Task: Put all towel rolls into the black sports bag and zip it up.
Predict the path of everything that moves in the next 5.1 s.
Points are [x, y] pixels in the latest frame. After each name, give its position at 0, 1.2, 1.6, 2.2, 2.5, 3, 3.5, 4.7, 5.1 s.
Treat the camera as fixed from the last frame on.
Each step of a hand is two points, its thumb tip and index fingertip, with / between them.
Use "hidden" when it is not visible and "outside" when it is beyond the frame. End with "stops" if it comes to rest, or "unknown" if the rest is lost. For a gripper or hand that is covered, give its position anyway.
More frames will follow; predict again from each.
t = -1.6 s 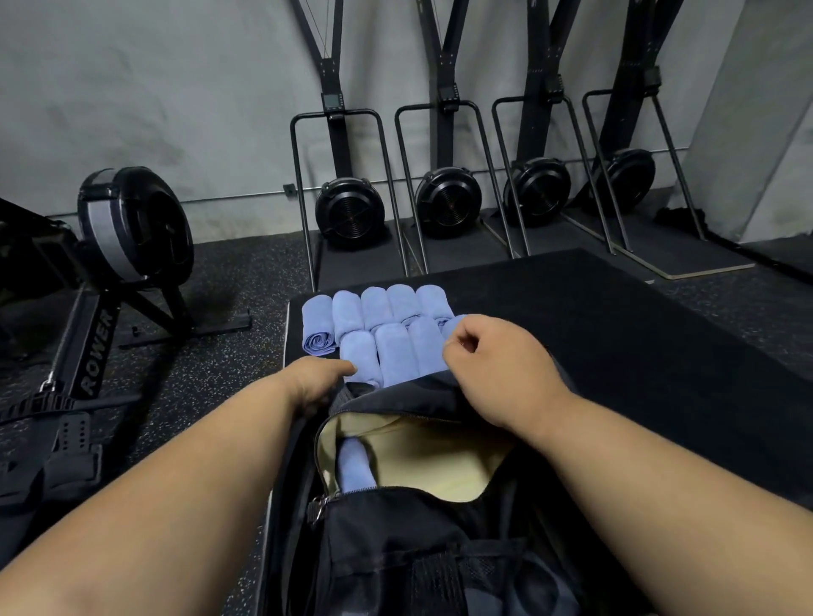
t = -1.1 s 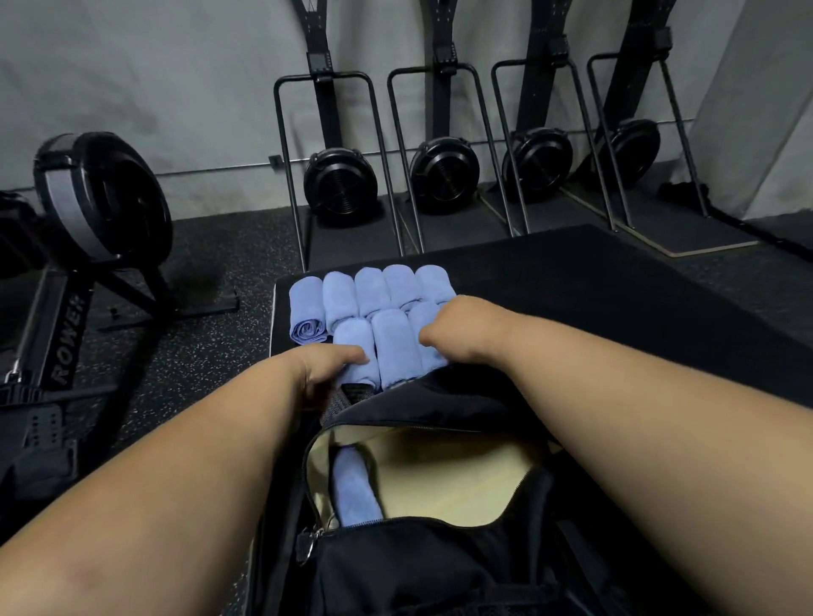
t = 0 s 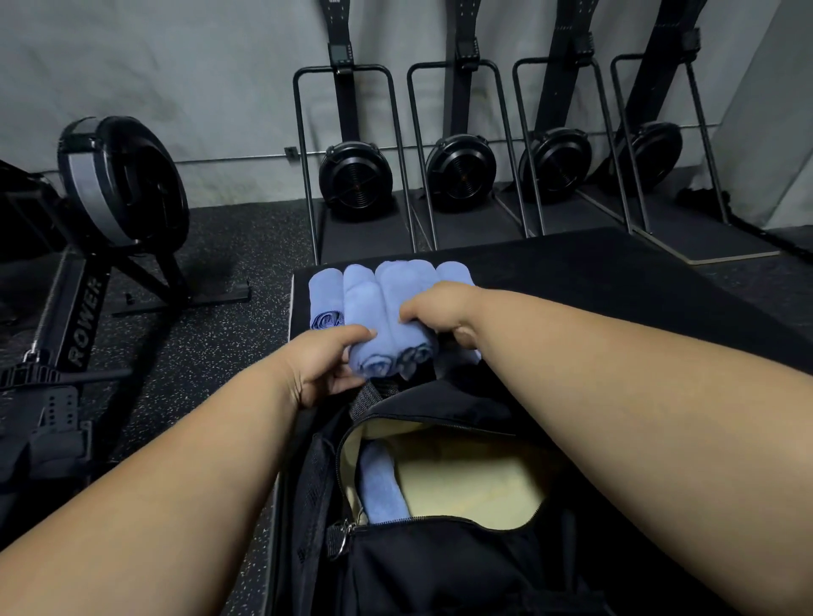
black sports bag: [438, 521] [438, 521] [438, 521] [438, 521] [438, 521] [438, 521] [438, 521] [466, 537] [477, 540]
rolled blue towel: [366, 324] [428, 512] [444, 611] [395, 551] [367, 538] [376, 538] [485, 501] [505, 483] [476, 459]
rolled blue towel: [406, 318] [566, 529] outside [459, 507] [435, 504] [454, 528] hidden outside outside
left hand: [375, 337]/[373, 344] [462, 503]/[447, 490] [474, 576]/[435, 566] [404, 512]/[377, 529] [375, 503]/[342, 503] [385, 506]/[354, 506] [506, 508]/[459, 450] outside outside
right hand: [403, 314]/[419, 315] [520, 473]/[518, 486] [558, 528]/[581, 560] [442, 470]/[450, 478] [419, 479]/[449, 473] [446, 458]/[474, 486] [482, 418]/[458, 456] [499, 435]/[520, 447] [492, 421]/[491, 422]

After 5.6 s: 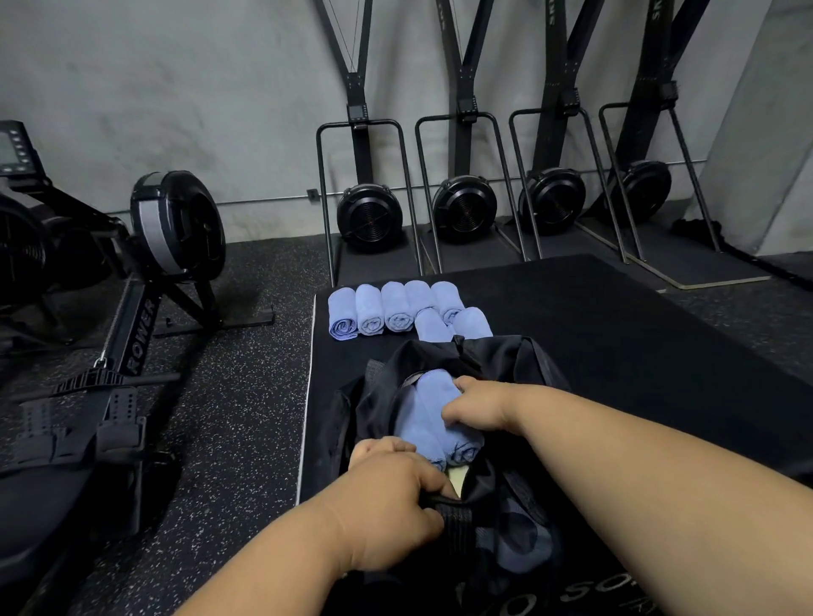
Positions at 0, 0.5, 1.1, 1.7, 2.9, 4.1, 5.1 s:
black sports bag: [464, 483] [460, 482] [457, 479] [451, 488] [446, 487] [444, 458] [447, 456]
rolled blue towel: [447, 414] [456, 418] [456, 418] [454, 417] [451, 422] [460, 392] [460, 392]
rolled blue towel: [418, 429] [418, 429] [418, 429] [424, 429] [413, 420] [417, 401] [417, 401]
rolled blue towel: [471, 324] [471, 324] [471, 324] [471, 324] [471, 324] [471, 324] [482, 308]
left hand: [441, 507]/[465, 484] [453, 461]/[462, 473] [421, 464]/[425, 460] [406, 474]/[407, 476] [420, 456]/[419, 409] [393, 370]/[387, 385] [411, 335]/[409, 344]
right hand: [447, 421]/[449, 390] [500, 433]/[517, 438] [504, 443]/[515, 445] [462, 471]/[447, 395] [447, 450]/[445, 384] [469, 337]/[478, 351] [484, 319]/[485, 319]

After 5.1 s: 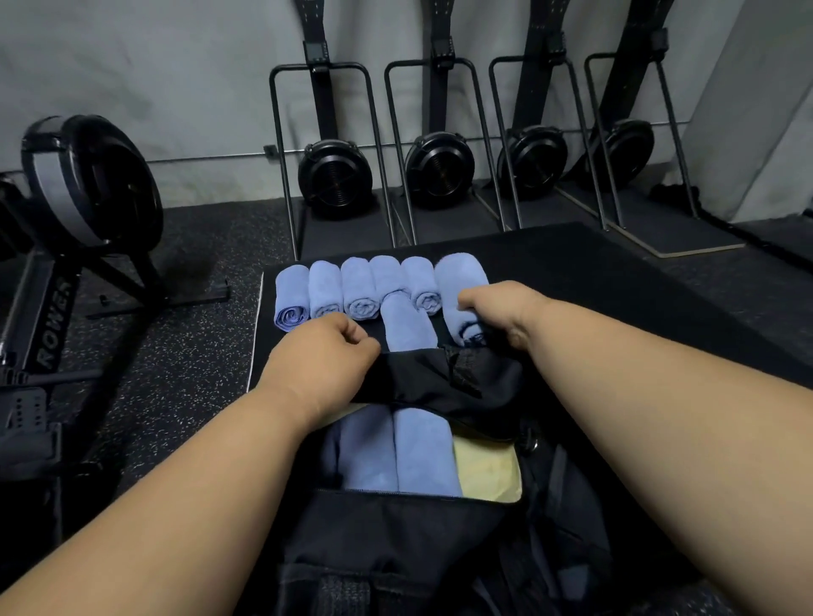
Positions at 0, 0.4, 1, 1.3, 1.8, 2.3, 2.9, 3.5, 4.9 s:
black sports bag: [419, 505] [440, 526] [440, 530] [449, 532] [464, 535] [470, 538] [456, 525] [453, 522] [477, 502]
rolled blue towel: [464, 297] [430, 324] [406, 469] [429, 488] [429, 467] [484, 433] [526, 452] [536, 459] [506, 460]
left hand: [370, 341]/[367, 352] [445, 313]/[434, 344] [428, 442]/[423, 463] [448, 465]/[437, 493] [457, 436]/[442, 460] [500, 411]/[474, 415] [524, 431]/[525, 445] [538, 444]/[547, 453] [432, 333]/[417, 340]
right hand: [467, 312]/[468, 313] [426, 359]/[440, 354] [500, 477]/[512, 444] [539, 475]/[526, 445] [545, 449]/[540, 422] [590, 450]/[589, 413] [596, 452]/[606, 411] [605, 459]/[610, 419] [575, 440]/[572, 402]

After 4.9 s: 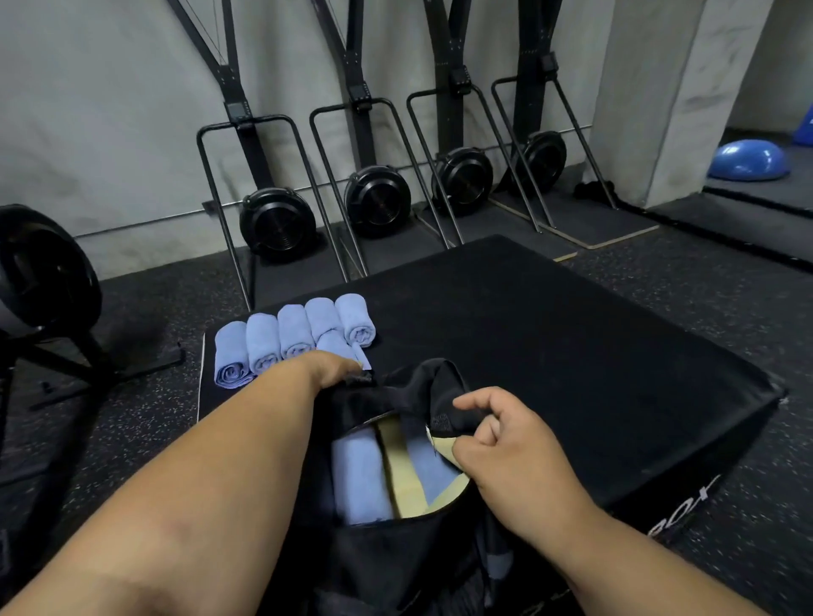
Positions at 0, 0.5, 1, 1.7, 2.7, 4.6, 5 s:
black sports bag: [387, 514] [389, 512] [372, 557] [357, 563] [345, 551] [371, 525] [376, 521]
rolled blue towel: [340, 348] [336, 353] [339, 415] [372, 537] [357, 477] hidden [407, 452]
left hand: [356, 366]/[342, 376] [348, 362]/[335, 379] [344, 413]/[356, 415] [401, 552]/[402, 552] [367, 479]/[358, 423] unknown
right hand: [462, 442]/[453, 409] [464, 441]/[455, 408] [470, 449]/[463, 417] [430, 473]/[413, 464] [438, 472]/[390, 448] [464, 481]/[447, 427] [462, 484]/[439, 426]

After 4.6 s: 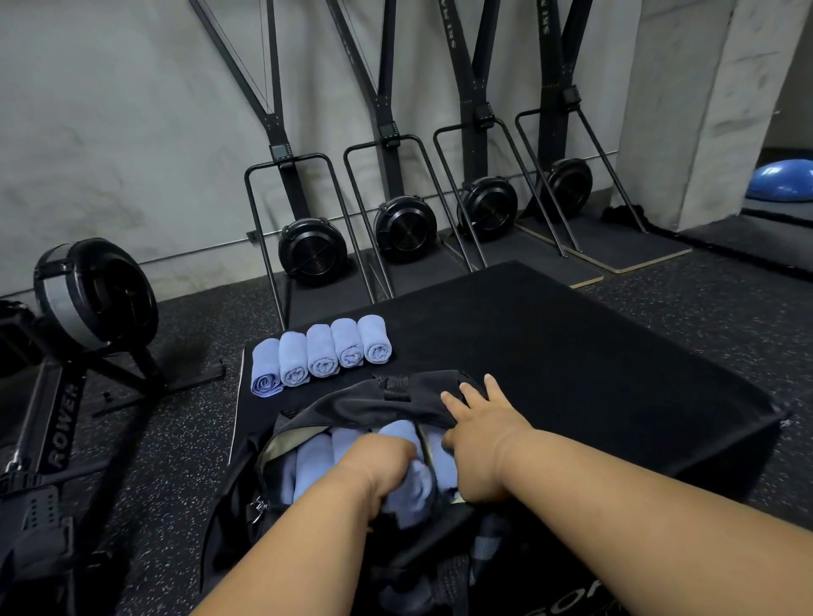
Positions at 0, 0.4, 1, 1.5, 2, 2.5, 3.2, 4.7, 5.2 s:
black sports bag: [375, 514] [378, 510] [379, 512] [376, 513] [376, 515] [366, 517] [366, 530] [354, 550] [343, 559]
rolled blue towel: hidden [411, 455] [408, 459] [409, 464] [413, 460] [406, 457] [402, 481] stops
right hand: [456, 479]/[447, 433] [454, 482]/[438, 432] [449, 484]/[437, 422] [452, 486]/[435, 424] [445, 492]/[428, 432] [455, 468]/[437, 412] [412, 503]/[403, 462] [398, 501]/[396, 437] [375, 476]/[380, 430]

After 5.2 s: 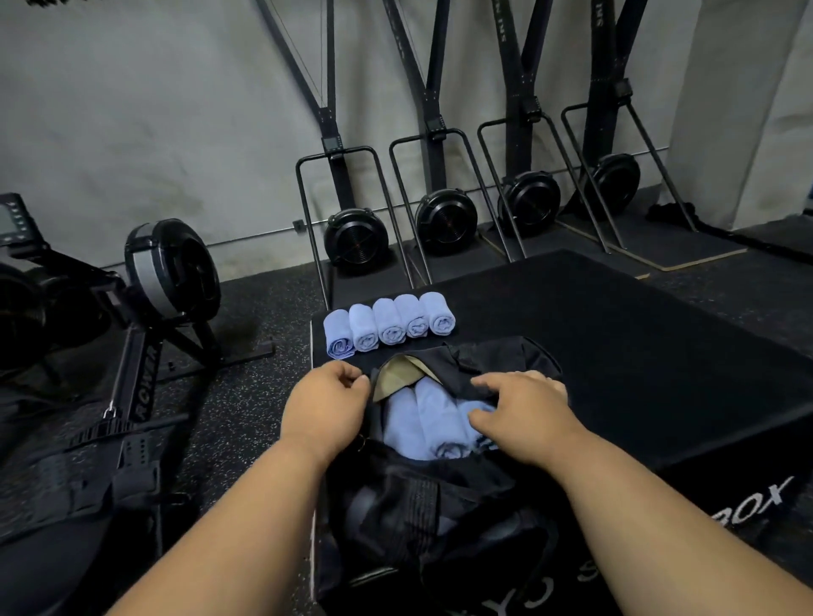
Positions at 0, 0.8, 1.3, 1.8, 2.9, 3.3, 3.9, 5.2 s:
black sports bag: [445, 476] [461, 429] [465, 431] [465, 418] [461, 440] [461, 457] [464, 471] [486, 455]
pair of rolled blue towels: [376, 324] [376, 324] [376, 324] [377, 313] [384, 335] [376, 319] [418, 398] [467, 387]
left hand: [363, 376]/[364, 383] [354, 332]/[325, 328] [398, 337]/[381, 308] [410, 320]/[373, 323] [398, 334]/[392, 345] [387, 320]/[384, 329] [423, 400]/[415, 393] [484, 392]/[462, 389]
right hand: [474, 409]/[472, 375] [442, 365]/[446, 337] [448, 364]/[452, 339] [447, 360]/[452, 336] [473, 394]/[468, 359] [497, 391]/[488, 370] [511, 367]/[516, 371] [533, 346]/[531, 350]

